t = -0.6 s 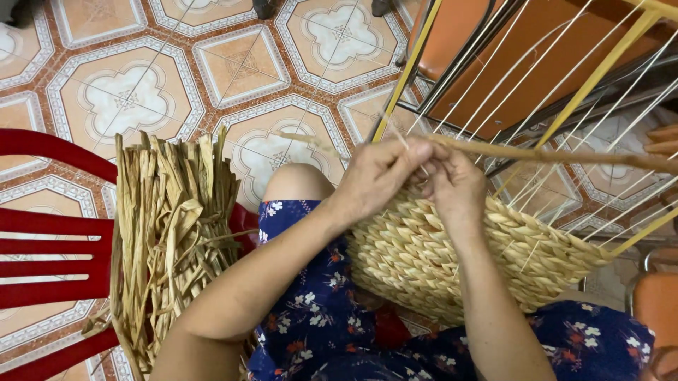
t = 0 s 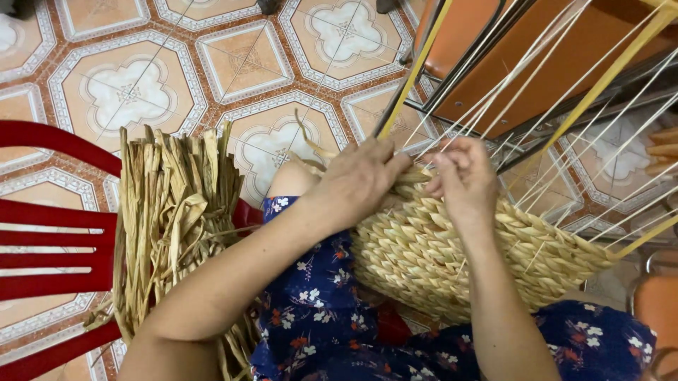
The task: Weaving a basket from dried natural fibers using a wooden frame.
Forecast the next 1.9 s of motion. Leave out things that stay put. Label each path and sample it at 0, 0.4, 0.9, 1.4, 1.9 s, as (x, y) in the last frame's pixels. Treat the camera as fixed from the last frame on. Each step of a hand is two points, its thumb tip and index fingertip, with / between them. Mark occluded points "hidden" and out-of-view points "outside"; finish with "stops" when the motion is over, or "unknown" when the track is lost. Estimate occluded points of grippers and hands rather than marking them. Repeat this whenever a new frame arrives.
dried fiber weaving strand: (331, 156) (392, 160) (450, 126) (382, 173) (379, 160)
left hand: (397, 183)/(396, 160) (407, 149)/(389, 136) (417, 143)/(409, 145) (368, 155)/(359, 143) (368, 170)/(366, 149)
right hand: (443, 158)/(444, 152) (413, 161)/(412, 160) (436, 157)/(435, 150) (414, 159)/(413, 153) (403, 163)/(403, 156)

